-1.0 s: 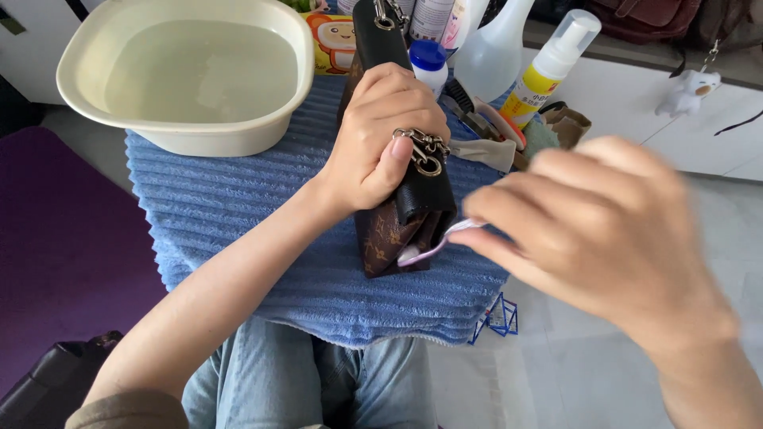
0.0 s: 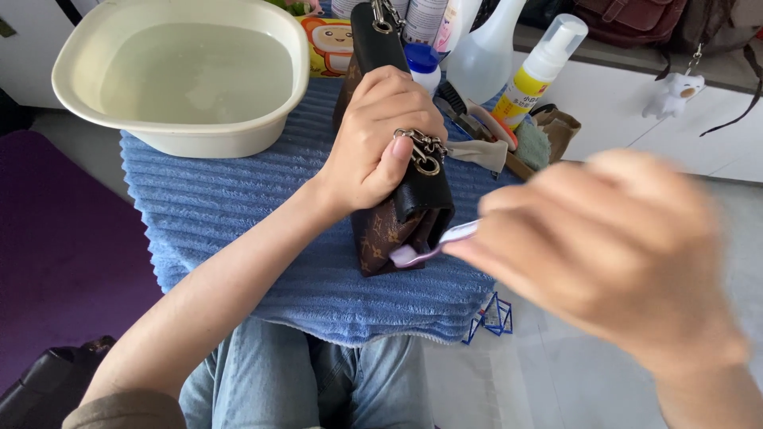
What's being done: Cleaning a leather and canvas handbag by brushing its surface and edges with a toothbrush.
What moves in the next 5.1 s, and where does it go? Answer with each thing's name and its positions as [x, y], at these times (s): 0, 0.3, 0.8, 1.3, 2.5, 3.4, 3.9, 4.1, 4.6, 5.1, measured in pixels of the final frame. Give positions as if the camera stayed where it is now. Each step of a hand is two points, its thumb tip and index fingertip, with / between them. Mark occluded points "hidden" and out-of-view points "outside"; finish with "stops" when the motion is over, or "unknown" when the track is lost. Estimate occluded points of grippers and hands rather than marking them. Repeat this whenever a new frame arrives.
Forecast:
brown monogram and black handbag: [396, 161] [394, 161] [392, 165] [394, 167] [399, 116] [445, 186] [436, 182] [436, 191] [445, 217] [447, 238]
purple toothbrush: [457, 234] [438, 253] [436, 262] [456, 279] [518, 268] [550, 190] [554, 198] [514, 253] [559, 273] [596, 293]
left hand: [414, 140]/[438, 149] [416, 140]/[439, 147] [412, 140]/[436, 149] [414, 143]/[440, 151] [441, 217]/[409, 126] [417, 259]/[421, 231] [411, 256]/[410, 228] [432, 269]/[432, 244] [459, 301]/[468, 282] [482, 340]/[493, 318]
right hand: [454, 203]/[502, 228] [449, 224]/[493, 241] [446, 256]/[470, 254] [463, 280]/[495, 284] [521, 273]/[525, 273] [546, 230]/[555, 192] [553, 239]/[558, 205] [536, 283]/[528, 253] [597, 303]/[575, 268] [646, 326]/[616, 296]

